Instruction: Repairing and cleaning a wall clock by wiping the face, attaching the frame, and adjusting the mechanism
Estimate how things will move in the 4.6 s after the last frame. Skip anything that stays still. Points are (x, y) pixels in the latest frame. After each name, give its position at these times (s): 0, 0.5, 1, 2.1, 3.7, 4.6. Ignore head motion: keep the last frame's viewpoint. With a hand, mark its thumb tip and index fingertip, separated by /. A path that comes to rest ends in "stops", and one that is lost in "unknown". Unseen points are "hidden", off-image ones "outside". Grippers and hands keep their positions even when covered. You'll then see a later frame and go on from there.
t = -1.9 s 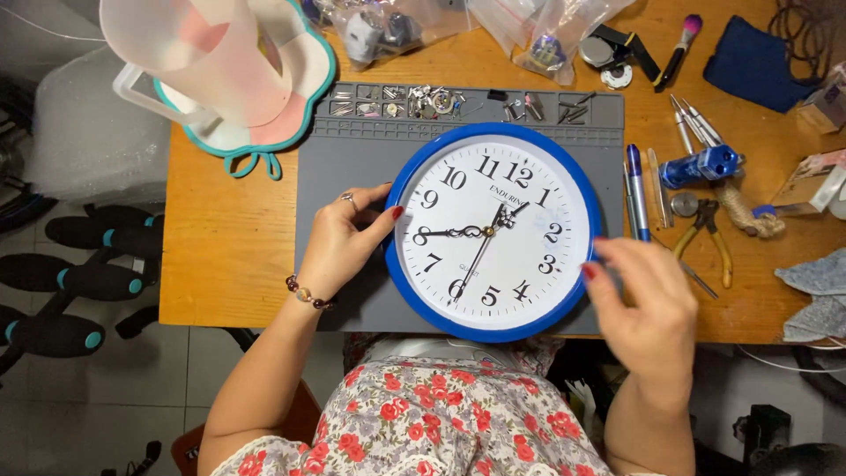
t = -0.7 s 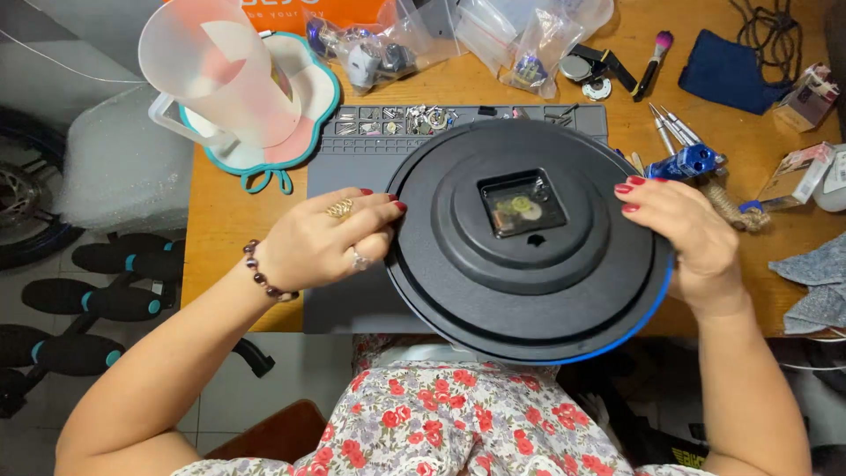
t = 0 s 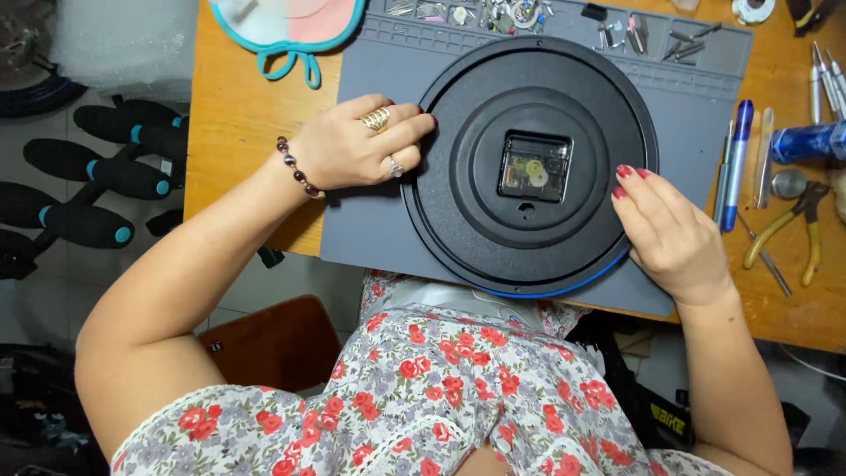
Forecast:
round blue wall clock with black back: (529, 167) (524, 171) (528, 175) (534, 191) stops
left hand: (412, 141)/(399, 150) (426, 143)/(420, 139) (445, 143)/(441, 106) (517, 141)/(505, 77) (529, 195)/(552, 129) (529, 201)/(552, 134)
right hand: (632, 209)/(616, 196) (647, 218)/(619, 182) (667, 236)/(663, 185) (664, 233)/(666, 209) outside (562, 58)/(562, 56)

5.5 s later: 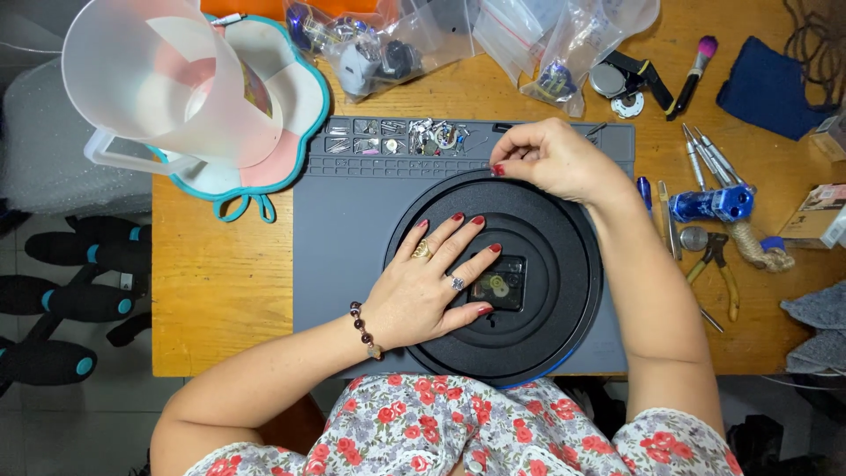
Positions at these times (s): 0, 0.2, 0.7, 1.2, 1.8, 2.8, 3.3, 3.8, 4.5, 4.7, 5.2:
dark grey precision screwdriver: (639, 249) (639, 249) (639, 249) (639, 249) (634, 265) (529, 167) (533, 162) (536, 159) (542, 161) (533, 166) (534, 174)
left hand: (491, 306)/(501, 247) (491, 306)/(498, 252) (516, 340)/(532, 279) (517, 349)/(534, 288) (512, 356)/(530, 296) (521, 189)/(538, 164) (520, 189)/(537, 165) (525, 191)/(544, 163) stops
right hand: (501, 164)/(491, 158) (635, 115)/(623, 106) (717, 294)/(720, 287) (678, 307)/(689, 301) (663, 323)/(663, 304) (535, 183)/(549, 167) (540, 174)/(552, 157) (548, 172)/(558, 154) (554, 179)/(560, 145) (567, 172)/(554, 153) (556, 172)/(555, 161)

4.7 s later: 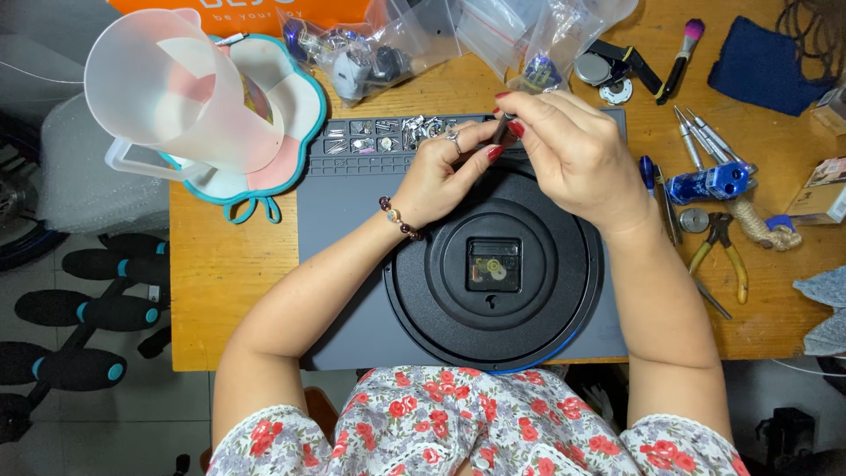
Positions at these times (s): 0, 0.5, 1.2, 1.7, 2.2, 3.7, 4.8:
dark grey precision screwdriver: (502, 130) (503, 137) (510, 128) (507, 127) (503, 124) (498, 129) (731, 175)
left hand: (496, 152)/(507, 126) (497, 157)/(511, 131) (499, 153)/(512, 140) (497, 153)/(511, 136) (496, 153)/(510, 137) (492, 153)/(508, 131) (371, 115)/(390, 115)
right hand: (519, 119)/(504, 100) (509, 119)/(508, 109) (497, 124)/(494, 116) (495, 125)/(492, 117) (493, 121)/(489, 108) (504, 117)/(486, 109) (794, 133)/(763, 118)

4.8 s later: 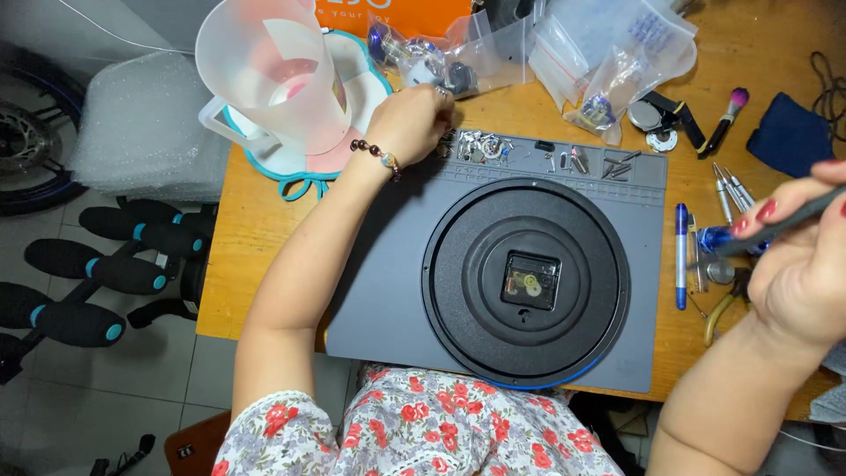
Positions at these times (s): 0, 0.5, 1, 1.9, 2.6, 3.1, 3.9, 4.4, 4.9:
dark grey precision screwdriver: (773, 229) (718, 316) (644, 347) (631, 324) (574, 149) (644, 319) (586, 153) (647, 164) (528, 156)
left hand: (434, 123)/(451, 126) (418, 132)/(430, 132) (464, 133)/(465, 133) (426, 242)/(436, 243) (446, 406)/(452, 417) (451, 202)/(461, 203) (497, 173)/(507, 171) (498, 179)/(506, 174) (474, 158)/(499, 145)
right hand: (841, 198)/(811, 181) (729, 315)/(716, 304) (635, 342)/(625, 329) (616, 317)/(618, 298) (561, 157)/(550, 135) (625, 315)/(619, 305) (608, 133)/(595, 135) (674, 147)/(656, 145) (539, 141)/(545, 135)

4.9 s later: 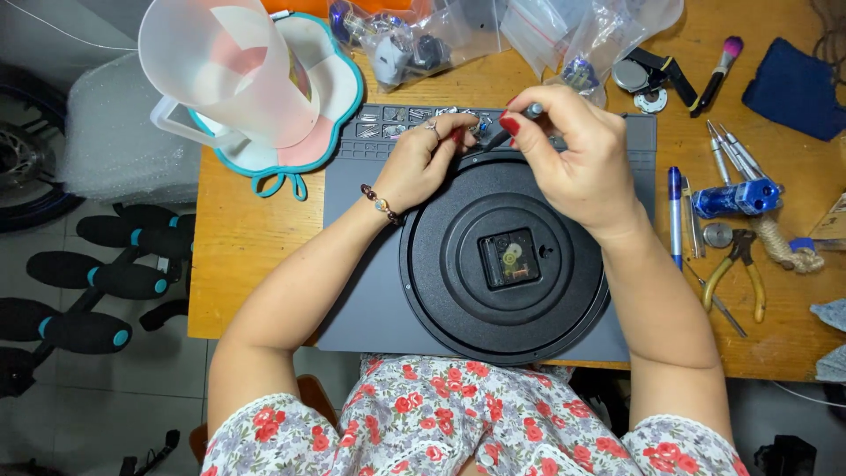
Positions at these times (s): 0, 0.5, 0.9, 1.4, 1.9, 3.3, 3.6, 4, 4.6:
dark grey precision screwdriver: (498, 135) (484, 137) (484, 138) (495, 132) (479, 129) (492, 130) (497, 133) (495, 133) (482, 148)
left hand: (451, 139)/(475, 123) (447, 141)/(478, 128) (451, 142)/(479, 131) (479, 159)/(487, 142) (483, 150)/(489, 125) (487, 155)/(492, 146) (488, 155)/(492, 148) (486, 156)/(486, 153) (485, 156)/(474, 160)
right hand: (508, 117)/(514, 111) (493, 120)/(491, 115) (491, 121)/(491, 120) (483, 125)/(494, 115) (493, 116)/(473, 103) (499, 124)/(478, 110) (491, 130)/(485, 121) (487, 130)/(478, 119) (483, 130)/(470, 122)

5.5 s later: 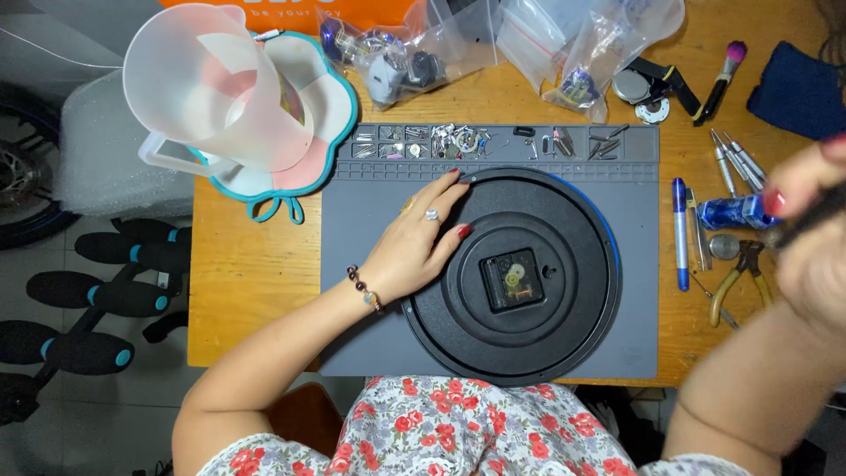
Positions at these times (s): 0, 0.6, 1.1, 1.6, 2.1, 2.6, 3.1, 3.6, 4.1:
round blue wall clock with black back: (512, 278) (523, 275) (535, 280) (525, 281) stops
dark grey precision screwdriver: (806, 218) (642, 367) (629, 234) (643, 337) (693, 198) (646, 177) stops
left hand: (464, 226)/(467, 187) (455, 234)/(462, 215) (459, 319)/(444, 259) (447, 247)/(449, 206) (425, 229)/(434, 210) (451, 150)/(456, 129) (444, 175)/(460, 154) (418, 144)/(394, 124) (465, 174)/(456, 128)
right hand: (844, 206)/(803, 167) (648, 343)/(625, 352) (634, 231)/(618, 242) (649, 329)/(629, 332) (688, 198)/(672, 195) (640, 172)/(635, 167) (642, 166)/(638, 163) stops

